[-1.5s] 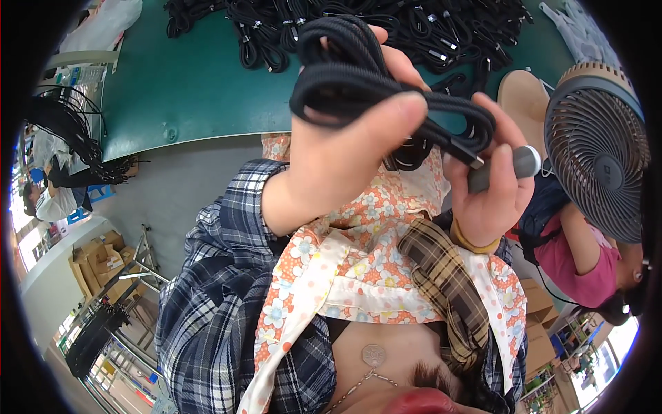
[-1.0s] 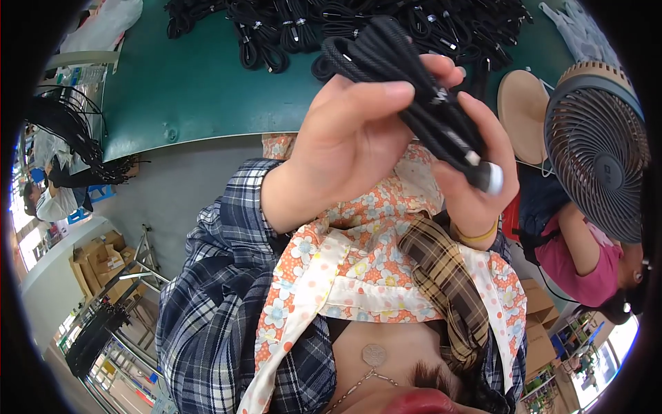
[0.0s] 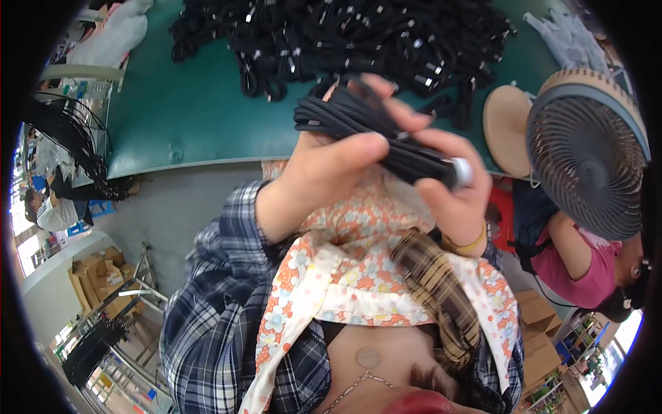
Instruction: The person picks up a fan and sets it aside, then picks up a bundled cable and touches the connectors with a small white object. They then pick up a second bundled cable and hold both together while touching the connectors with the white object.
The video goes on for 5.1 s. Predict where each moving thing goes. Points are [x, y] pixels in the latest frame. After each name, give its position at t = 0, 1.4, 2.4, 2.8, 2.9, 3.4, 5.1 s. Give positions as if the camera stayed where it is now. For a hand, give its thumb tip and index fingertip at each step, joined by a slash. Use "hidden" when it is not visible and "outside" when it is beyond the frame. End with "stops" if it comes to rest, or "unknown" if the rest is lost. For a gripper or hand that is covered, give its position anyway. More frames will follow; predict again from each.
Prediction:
small gray and white tool: [457, 172] [437, 149] [435, 176] [444, 224] [445, 226] [457, 206] [459, 209]
pair of bundled black cables: hidden outside [396, 118] [384, 140] [387, 143] [384, 130] [382, 123]
left hand: [375, 140]/[384, 95] [346, 14]/outside [404, 159]/[390, 68] [389, 195]/[390, 71] [389, 202]/[390, 74] [371, 141]/[401, 80] [379, 114]/[408, 71]
right hand: [415, 192]/[429, 134] [422, 141]/[421, 139] [394, 162]/[430, 118] [410, 215]/[437, 158] [413, 224]/[439, 166] [437, 227]/[445, 148] [422, 201]/[466, 145]

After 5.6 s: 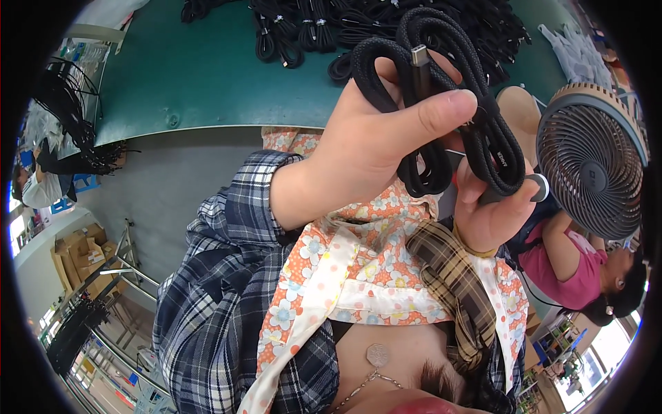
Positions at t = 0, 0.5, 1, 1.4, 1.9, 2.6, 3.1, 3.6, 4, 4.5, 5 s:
small gray and white tool: [533, 188] [508, 163] [443, 128] [442, 127] [443, 125] [511, 183] [496, 183] [490, 193] [487, 198] [495, 191] [505, 187]
pair of bundled black cables: [445, 112] [426, 103] [410, 66] hidden hidden hidden hidden hidden hidden hidden hidden
pair of bundled black cables: hidden hidden hidden hidden outside [443, 104] [439, 114] [435, 114] [434, 116] [424, 101] [423, 101]
left hand: [455, 102]/[462, 78] [418, 70]/[439, 61] [415, 19]/[425, 31] outside outside [461, 127]/[476, 74] [484, 156]/[480, 105] [485, 154]/[466, 108] [483, 158]/[469, 107] [473, 126]/[453, 91] [470, 117]/[447, 82]
right hand: [537, 196]/[490, 149] [494, 150]/[473, 121] [430, 123]/[425, 128] [429, 122]/[424, 126] [431, 121]/[426, 125] [486, 184]/[480, 138] [486, 192]/[438, 163] [490, 214]/[437, 164] [483, 218]/[439, 173] [487, 209]/[444, 153] [505, 197]/[446, 150]

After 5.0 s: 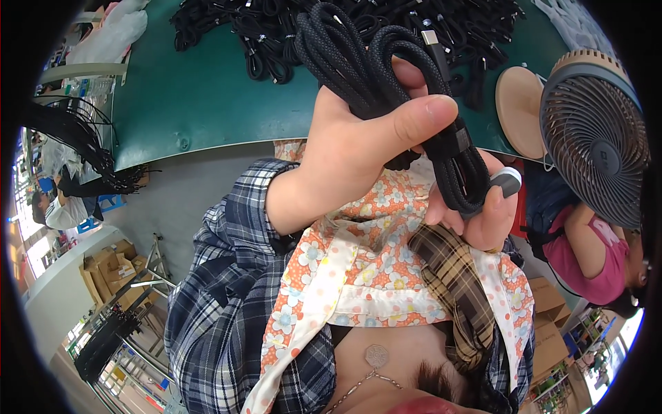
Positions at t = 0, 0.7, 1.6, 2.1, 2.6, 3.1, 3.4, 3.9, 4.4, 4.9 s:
small gray and white tool: [503, 183] [515, 228] [483, 191] [441, 228] [509, 155] [507, 146] [438, 170] [464, 123] stops
pair of bundled black cables: [398, 103] [397, 113] [411, 103] [409, 108] [426, 112] [426, 106] [402, 95] hidden hidden hidden
left hand: [444, 115]/[419, 79] [436, 158]/[438, 58] [395, 148]/[447, 63] [401, 107]/[455, 56] [408, 84]/[450, 89] [405, 74]/[428, 60] [411, 83]/[398, 58] unknown
right hand: [501, 195]/[438, 148] [480, 175]/[539, 181] [447, 157]/[471, 139] [415, 184]/[439, 160] [503, 144]/[469, 145] [502, 133]/[468, 135] [437, 149]/[447, 129] [453, 110]/[450, 112] stops

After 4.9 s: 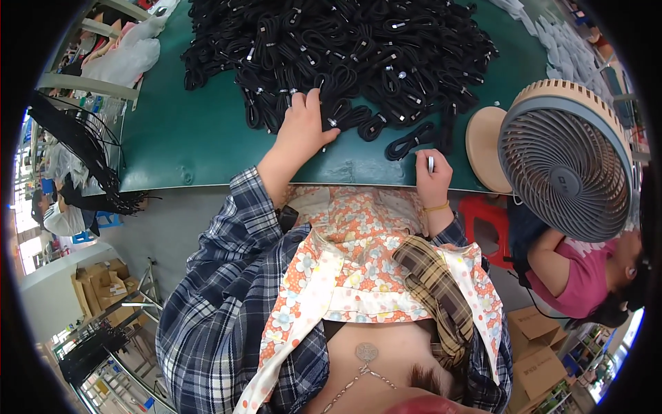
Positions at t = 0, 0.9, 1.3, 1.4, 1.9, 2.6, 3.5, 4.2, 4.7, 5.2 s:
small gray and white tool: [430, 164] [427, 217] [447, 236] [447, 235] [455, 223] [468, 234] [473, 228] [477, 211] [471, 192] [459, 183]
pair of bundled black cables: [316, 112] [388, 134] [407, 158] [406, 158] [395, 149] [378, 155] [378, 158] [388, 150] [391, 144] [383, 139]
left hand: [332, 123]/[317, 99] [406, 163]/[411, 120] [402, 188]/[423, 131] [402, 190]/[423, 134] [399, 167]/[420, 129] [398, 191]/[404, 131] [391, 191]/[397, 118] [388, 155]/[396, 119] [375, 127]/[399, 117] [364, 129]/[388, 104]
right hand: [421, 152]/[420, 155] [388, 211]/[415, 169] [406, 236]/[443, 180] [407, 239]/[440, 184] [419, 235]/[434, 170] [426, 211]/[452, 184] [432, 221]/[458, 185] [454, 205]/[443, 182] [462, 184]/[436, 167] [451, 177]/[423, 161]

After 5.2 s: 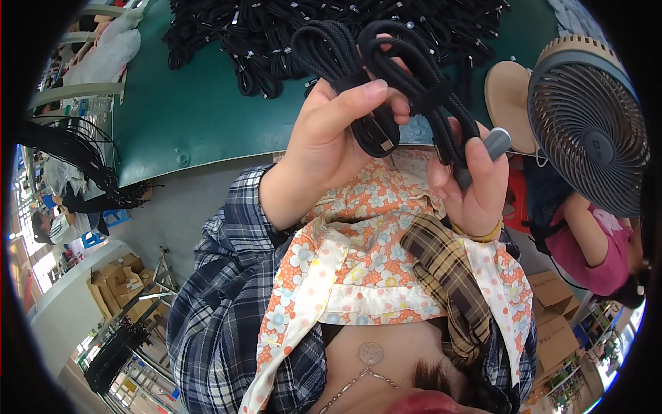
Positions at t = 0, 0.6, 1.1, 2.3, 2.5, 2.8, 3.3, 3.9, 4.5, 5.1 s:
small gray and white tool: [491, 147] [462, 152] [438, 179] [489, 158] [481, 154] [483, 166] [469, 185] [502, 155] [483, 130] [444, 128]
pair of bundled black cables: [388, 91] [383, 105] [377, 96] [393, 154] [384, 158] [392, 159] [386, 140] [403, 134] [399, 116] [423, 7]
left hand: [360, 78]/[390, 44] [371, 76]/[415, 60] [357, 61]/[398, 51] [423, 196]/[416, 177] [413, 172]/[406, 173] [413, 151]/[417, 165] [407, 126]/[416, 133] [420, 178]/[426, 93] [432, 164]/[423, 68] outside
right hand: [481, 140]/[442, 118] [433, 142]/[433, 106] [395, 168]/[415, 122] [458, 153]/[442, 160] [461, 142]/[435, 154] [484, 141]/[434, 149] [446, 170]/[440, 112] [492, 141]/[452, 131] [477, 124]/[440, 126] [427, 120]/[422, 126]

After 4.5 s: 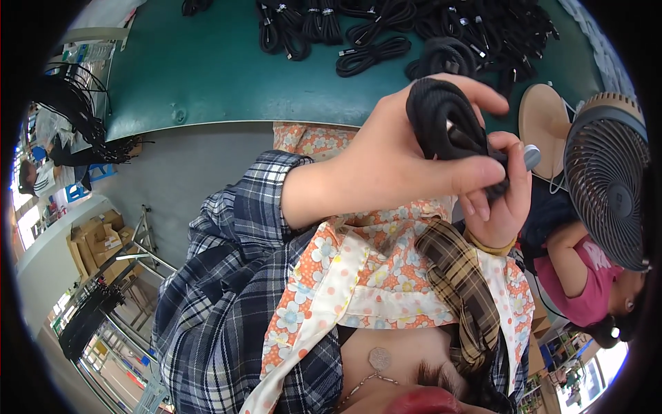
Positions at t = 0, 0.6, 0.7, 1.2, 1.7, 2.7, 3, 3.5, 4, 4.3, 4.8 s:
small gray and white tool: [529, 157] [471, 134] [465, 127] [462, 138] [483, 154] [487, 244] [487, 244] [489, 250] [490, 238] [498, 211] [494, 211]
pair of bundled black cables: [450, 119] [495, 13] hidden hidden hidden hidden hidden hidden hidden hidden hidden
pair of bundled black cables: hidden hidden hidden [369, 33] [407, 61] [456, 147] [452, 146] [452, 146] [454, 142] [465, 136] [461, 129]
left hand: [479, 182]/[493, 79] outside unknown
right hand: [523, 149]/[487, 140] [456, 122]/[450, 126] [448, 118]/[442, 122] [446, 125]/[443, 125] [458, 142]/[453, 138] [418, 223]/[501, 206] [419, 220]/[501, 202] [423, 216]/[498, 214] [427, 211]/[502, 193] [448, 206]/[498, 160] [445, 221]/[498, 154]

